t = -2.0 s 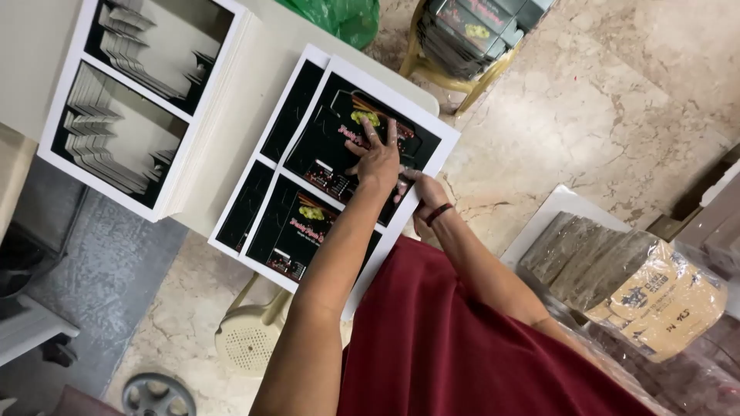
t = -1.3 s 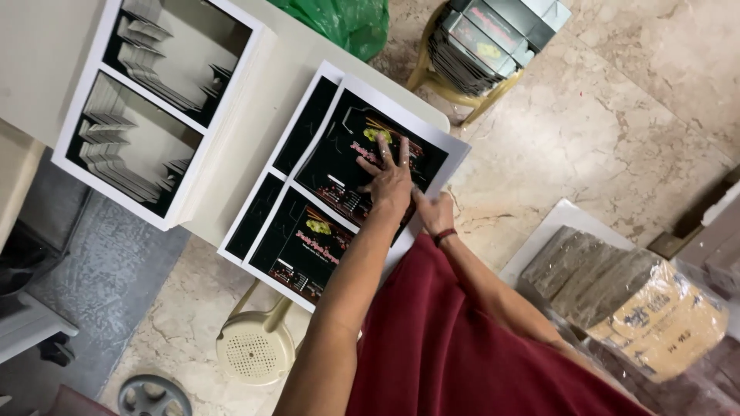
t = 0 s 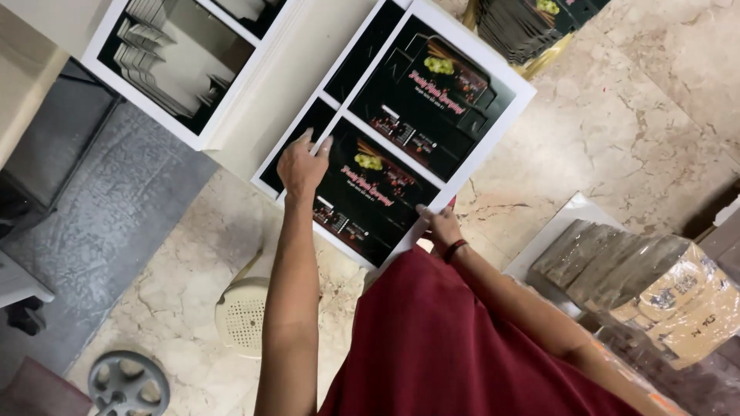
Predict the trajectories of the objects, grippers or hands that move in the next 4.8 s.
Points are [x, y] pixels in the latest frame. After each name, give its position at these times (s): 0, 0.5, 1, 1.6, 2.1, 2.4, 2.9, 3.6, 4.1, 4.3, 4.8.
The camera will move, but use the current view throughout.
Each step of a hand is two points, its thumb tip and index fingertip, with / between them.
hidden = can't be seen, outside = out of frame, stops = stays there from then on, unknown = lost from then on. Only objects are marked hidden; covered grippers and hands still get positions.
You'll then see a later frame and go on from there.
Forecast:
left hand: [331, 140]/[312, 130] [336, 178]/[308, 143] [384, 237]/[382, 178] [399, 237]/[401, 179] [404, 229]/[402, 172] [409, 212]/[400, 165] [419, 207]/[404, 152] [428, 181]/[388, 137] [411, 195]/[380, 150] [405, 194]/[378, 150] [391, 192]/[382, 154]
right hand: [415, 206]/[422, 205] [400, 238]/[407, 244] [389, 250]/[385, 258] [406, 236]/[409, 240] [418, 204]/[430, 204] [421, 204]/[430, 206] [416, 207]/[426, 201] [421, 196]/[428, 199] [406, 200]/[426, 204] [416, 191]/[420, 186] [418, 205]/[423, 206]

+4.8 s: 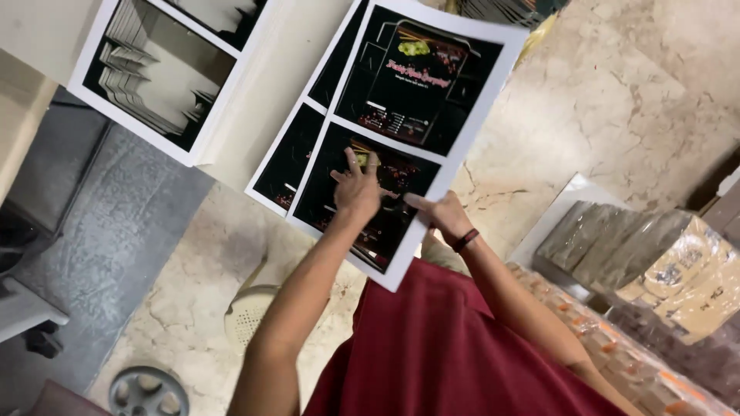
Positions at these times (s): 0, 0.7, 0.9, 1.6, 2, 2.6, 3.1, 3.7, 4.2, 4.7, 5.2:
batch of white-bordered die-cut sheets: [387, 140] [416, 165] [427, 164] [371, 162] [358, 157] [363, 158] [358, 162] [373, 166] stops
left hand: [383, 193]/[371, 157] [381, 139]/[366, 128] [388, 155]/[379, 150] [435, 235]/[447, 216] [440, 156]/[425, 137] [447, 91]/[387, 76] [430, 145]/[420, 85] [443, 146]/[438, 90] [422, 149]/[455, 119] [425, 147]/[438, 106] [420, 140]/[435, 104]
right hand: [410, 206]/[416, 205] [469, 169]/[463, 167] [488, 160]/[482, 156] [398, 88]/[404, 49] [467, 102]/[477, 112] [464, 109]/[492, 101] [443, 133]/[444, 154] [442, 145]/[445, 161] [433, 144]/[446, 160] [426, 148]/[440, 152] [434, 140]/[441, 147]

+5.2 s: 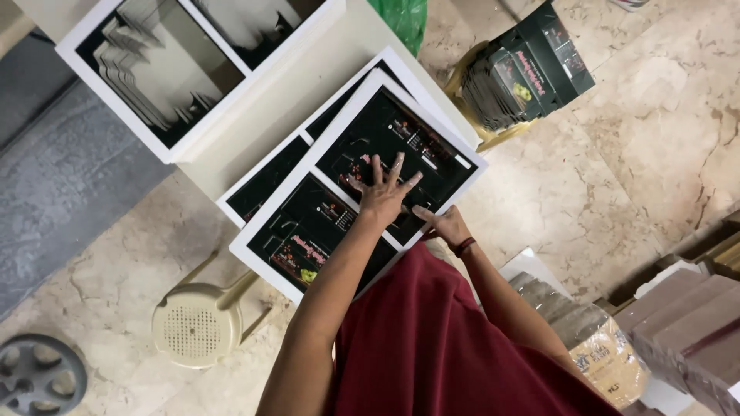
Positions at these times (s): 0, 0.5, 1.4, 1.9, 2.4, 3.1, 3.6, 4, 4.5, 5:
batch of white-bordered die-cut sheets: [350, 202] [351, 203] [340, 191] [353, 202] [357, 202] [357, 202] [357, 199] [361, 181] [365, 173] [367, 173]
bunch of black printed box blanks: hidden hidden [440, 128] [591, 150] [601, 45] [543, 63] stops
left hand: [400, 200]/[422, 173] [465, 210]/[452, 173] [454, 211]/[445, 190] [521, 168]/[480, 142] [553, 60]/[515, 42] [392, 318]/[376, 297] [307, 316]/[285, 304] [328, 254]/[275, 246] [370, 231]/[325, 208] [359, 256]/[371, 208]
right hand: [412, 207]/[417, 213] [458, 166]/[463, 186] [471, 155]/[467, 160] [665, 162]/[653, 160] [670, 67]/[672, 64] [494, 191]/[483, 188] [394, 232]/[388, 227] [389, 223]/[388, 229] [403, 214]/[398, 210] [363, 257]/[370, 268]

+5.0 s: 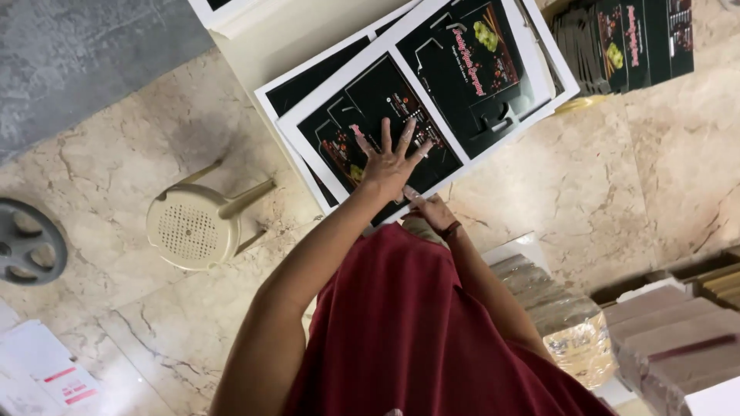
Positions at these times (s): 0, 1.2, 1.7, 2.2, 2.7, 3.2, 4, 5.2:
batch of white-bordered die-cut sheets: [429, 104] [431, 107] [428, 105] [423, 108] [436, 111] [417, 75] outside outside
left hand: [399, 192]/[428, 142] [389, 185]/[389, 154] [371, 203]/[324, 214] [373, 196]/[328, 202] [353, 191]/[319, 188] [317, 154]/[281, 146] outside [368, 170]/[333, 164]
right hand: [403, 194]/[404, 208] [421, 211]/[422, 234] [544, 62]/[572, 43] [540, 75]/[547, 58] [573, 45]/[586, 32] [574, 36]/[587, 20] outside [435, 142]/[438, 117]

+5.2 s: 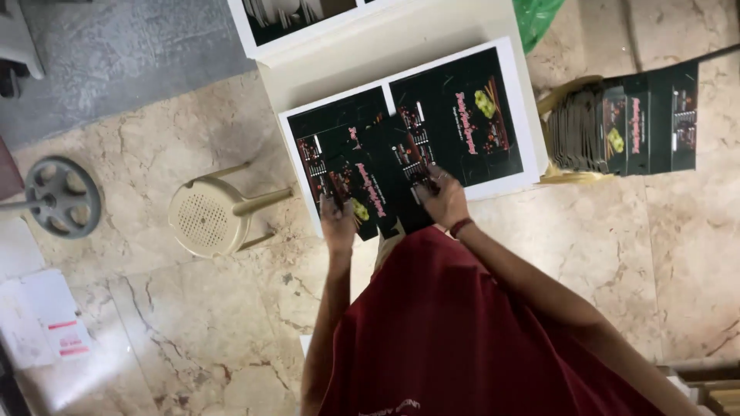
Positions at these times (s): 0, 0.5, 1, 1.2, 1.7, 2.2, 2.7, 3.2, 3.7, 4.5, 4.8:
bunch of black printed box blanks: [376, 179] [491, 183] [675, 116] [627, 120] [634, 117] stops
batch of white-bordered printed sheets: [399, 133] [399, 133] [399, 133] [399, 133] [399, 133] [399, 133] [393, 146] [383, 145] [382, 144] [385, 141] [390, 145]
left hand: [352, 206]/[324, 195] [449, 192]/[433, 172] [638, 133]/[608, 102] [611, 139]/[589, 109] [621, 85]/[619, 49] [650, 72]/[647, 36] [326, 194]/[299, 187] [315, 201]/[301, 194] [316, 207]/[302, 194] [312, 211]/[286, 189] [306, 207]/[292, 194]
right hand: [417, 193]/[424, 172] [539, 193]/[542, 180] [725, 136]/outside [669, 158]/[679, 160] [678, 146]/[655, 166] [659, 172]/[657, 171] [512, 151]/[522, 145] [509, 154]/[520, 146] [511, 156]/[523, 147] [513, 147]/[521, 143] [504, 155]/[506, 155]

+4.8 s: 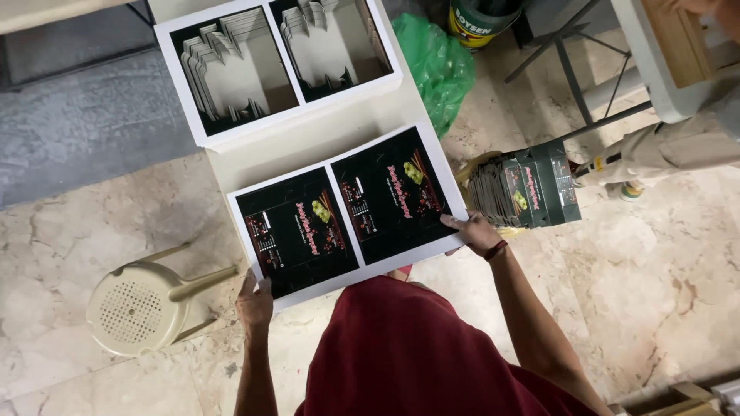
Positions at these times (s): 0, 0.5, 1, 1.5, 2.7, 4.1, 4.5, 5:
batch of white-bordered printed sheets: [345, 216] [351, 230] [351, 238] [354, 238] [352, 233] [353, 229] [349, 225] [356, 231]
left hand: [264, 280]/[250, 268] [267, 288]/[250, 283] [268, 322]/[259, 314] [275, 338]/[275, 332] [431, 234]/[400, 192] [423, 225]/[427, 193] [408, 238]/[421, 212] [381, 255]/[420, 215]
right hand: [442, 219]/[445, 218] [444, 249]/[442, 247] [445, 248]/[447, 252] [453, 249]/[458, 256] [427, 236]/[464, 229] [422, 195]/[445, 201] [486, 222]/[475, 241] [377, 281]/[379, 278]

